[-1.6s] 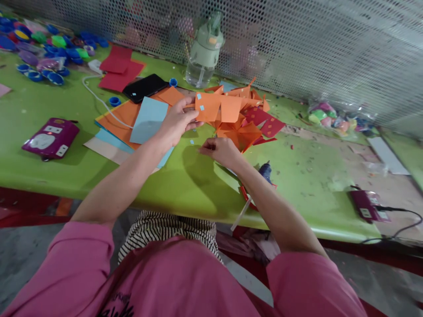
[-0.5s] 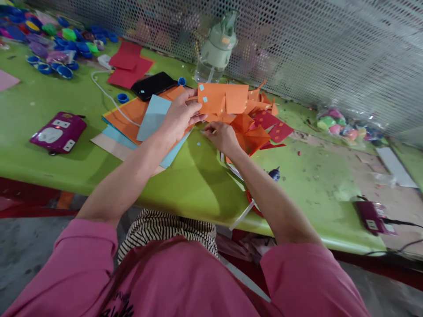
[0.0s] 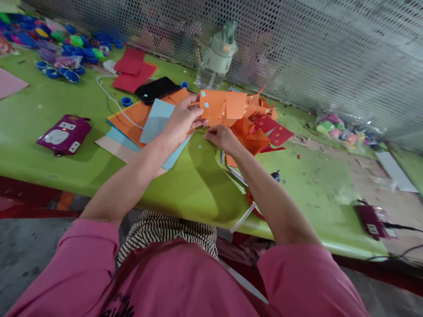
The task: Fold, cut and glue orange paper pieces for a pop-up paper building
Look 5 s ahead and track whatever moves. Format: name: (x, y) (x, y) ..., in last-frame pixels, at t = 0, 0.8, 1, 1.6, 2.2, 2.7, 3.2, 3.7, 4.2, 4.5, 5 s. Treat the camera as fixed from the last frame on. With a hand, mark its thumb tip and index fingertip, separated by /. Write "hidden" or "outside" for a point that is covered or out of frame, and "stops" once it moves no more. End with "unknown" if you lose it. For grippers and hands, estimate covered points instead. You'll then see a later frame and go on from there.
orange folded paper piece with blue squares: (223, 105) (229, 108) (229, 108) (234, 131) (224, 140) (217, 140) (223, 145) (212, 170) stops
blue hot glue gun: (274, 179) (274, 179) (274, 179) (274, 179) (274, 179) (274, 179) (274, 179) (274, 179) (274, 179) (270, 191) (320, 196)
tiny light blue paper square: hidden hidden hidden (216, 137) (209, 146) (204, 147) (206, 152) (199, 179) stops
left hand: (203, 110)/(207, 97) (211, 116)/(214, 101) (211, 117)/(214, 103) (208, 129)/(215, 118) (203, 123)/(201, 128) (168, 129)/(167, 132) (174, 136)/(175, 137) (171, 140)/(172, 140) (173, 149)/(173, 148) (191, 160)/(186, 157) (219, 140)/(213, 148)
right hand: (205, 135)/(205, 137) (217, 121)/(218, 125) (216, 121)/(220, 122) (238, 140)/(246, 129) (228, 142)/(233, 135) (226, 142)/(231, 137) (233, 148)/(237, 140) (236, 170)/(237, 160) (271, 191)/(267, 184) (274, 203)/(272, 189) (301, 201)/(294, 192)

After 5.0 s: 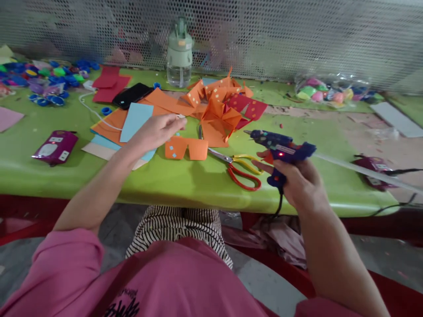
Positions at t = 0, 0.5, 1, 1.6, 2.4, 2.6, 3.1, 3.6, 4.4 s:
blue hot glue gun: (283, 148) (240, 155) (227, 155) (230, 166) (220, 159) (215, 158) (208, 160) (208, 161) (210, 162)
tiny light blue paper square: (174, 155) (176, 152) (176, 161) (176, 161) (174, 163) (174, 163) stops
left hand: (182, 120)/(182, 130) (192, 140)/(189, 142) (186, 141)/(187, 142) (185, 140)/(187, 141) (185, 142)/(189, 143) (186, 143)/(190, 144) (182, 146)/(188, 146) stops
right hand: (268, 158)/(264, 152) (229, 167)/(228, 154) (215, 164)/(216, 151) (212, 179)/(218, 170) (207, 167)/(216, 166) (203, 165)/(212, 165) (197, 165)/(207, 163) (198, 166)/(206, 163) (197, 166)/(210, 165)

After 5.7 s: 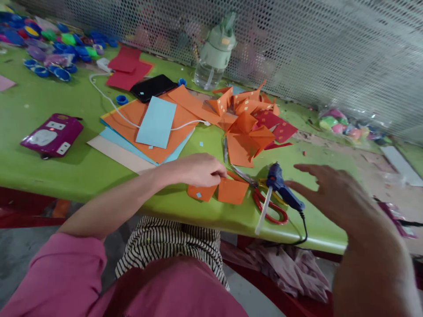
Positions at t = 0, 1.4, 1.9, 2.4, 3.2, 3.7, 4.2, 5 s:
orange folded paper piece with blue squares: (218, 188) (220, 196) (219, 194) (219, 192) (218, 192) (218, 192) (218, 190) (225, 176)
tiny light blue paper square: (198, 195) (201, 201) (199, 199) (199, 198) (199, 197) (200, 198) (199, 197) (214, 190)
left hand: (216, 178)/(222, 183) (219, 182)/(222, 191) (215, 182)/(218, 190) (216, 180)/(222, 188) (216, 180)/(220, 188) (216, 180)/(220, 188) (214, 177)/(219, 185) (224, 168)/(228, 167)
right hand: (279, 176)/(284, 172) (203, 140)/(204, 136) (205, 143)/(210, 143) (204, 138)/(203, 143) (203, 141)/(210, 147) (203, 144)/(204, 144) (210, 143)/(214, 140) (235, 170)/(250, 175)

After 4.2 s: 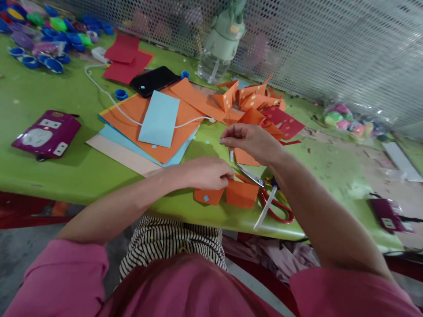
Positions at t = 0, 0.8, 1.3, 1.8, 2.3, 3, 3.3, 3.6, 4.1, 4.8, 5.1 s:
orange folded paper piece with blue squares: (226, 191) (233, 177) (235, 178) (235, 177) (232, 173) (235, 174) (229, 168) (229, 192) (231, 203) stops
tiny light blue paper square: (206, 198) (222, 192) (224, 194) (225, 195) (216, 190) (223, 191) (214, 184) (208, 198) (209, 204) stops
tiny light blue paper square: hidden (242, 172) (241, 170) (243, 169) (237, 166) (239, 164) (234, 160) (237, 189) (240, 198) (238, 196) (237, 195)
left hand: (222, 178)/(226, 186) (233, 168)/(236, 167) (234, 172)/(238, 170) (233, 168)/(234, 167) (233, 164)/(232, 166) (236, 163)/(236, 164) (230, 161)/(231, 161) (235, 185)/(238, 186) (236, 190)/(243, 194) (236, 189)/(240, 195) (235, 188)/(239, 193)
right hand: (218, 142)/(221, 139) (245, 171)/(261, 176) (245, 170)/(261, 175) (251, 168)/(262, 173) (253, 172)/(249, 163) (243, 177)/(234, 164) (268, 168)/(260, 158) (234, 145)/(236, 147) (199, 135)/(199, 137) (196, 135)/(196, 136) (196, 136)/(195, 139)

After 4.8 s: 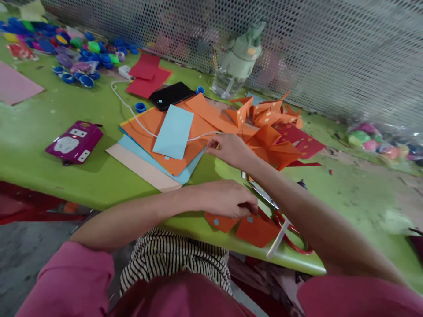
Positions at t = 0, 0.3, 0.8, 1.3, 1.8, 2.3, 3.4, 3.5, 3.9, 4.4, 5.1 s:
orange folded paper piece with blue squares: (240, 224) (240, 222) (238, 222) (239, 220) (238, 218) (235, 219) (239, 188) stops
blue hot glue gun: (301, 186) (301, 186) (301, 186) (301, 186) (301, 186) (304, 213) hidden hidden (294, 234) (286, 230) (287, 231)
tiny light blue paper square: (216, 222) (216, 221) (216, 219) (216, 218) (214, 215) (212, 217) (220, 199) stops
tiny light blue paper square: (250, 219) (249, 218) (249, 217) (249, 215) (246, 212) (244, 214) (244, 181) (245, 180) (244, 180) stops
tiny light blue paper square: (167, 158) (167, 158) (167, 158) (167, 156) (221, 156) (227, 165) stops
left hand: (248, 211)/(252, 218) (247, 210)/(251, 215) (240, 208)/(252, 213) (244, 207)/(252, 211) (242, 204)/(248, 207) (242, 208)/(244, 209) (246, 178)/(242, 176) (246, 177)/(242, 176) (243, 178)/(242, 177) stops
right hand: (208, 150)/(208, 150) (208, 150)/(206, 153) (183, 155)/(182, 158) (172, 156)/(167, 158) (220, 153)/(221, 155) (304, 197)/(299, 199) unknown

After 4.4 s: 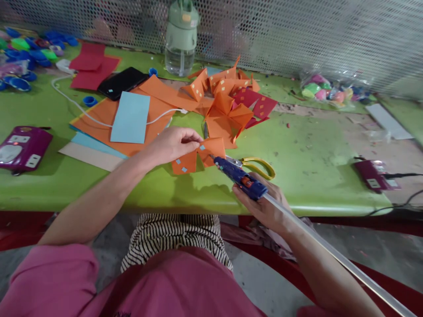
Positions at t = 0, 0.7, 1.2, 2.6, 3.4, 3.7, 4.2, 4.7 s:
orange folded paper piece with blue squares: (198, 155) (198, 155) (198, 155) (203, 188) (197, 161) stops
blue hot glue gun: (241, 178) (241, 178) (241, 178) (252, 167) stops
tiny light blue paper square: (184, 169) (184, 170) (184, 170) (183, 191) (182, 173) stops
tiny light blue paper square: (202, 148) (202, 148) (203, 148) (210, 182) (202, 154) stops
tiny light blue paper square: (191, 138) (191, 138) (191, 138) (191, 138) (217, 143) (218, 163) (208, 163) hidden
left hand: (199, 145)/(200, 144) (199, 146)/(200, 145) (200, 146)/(201, 146) (205, 173)/(213, 178) (197, 151)/(202, 150) stops
right hand: (234, 186)/(236, 185) (233, 187)/(242, 193) (232, 187)/(243, 193) (193, 133)/(193, 134) (213, 141)/(224, 134) (213, 162)/(222, 157) (210, 160)/(215, 160) (213, 158)/(216, 157)

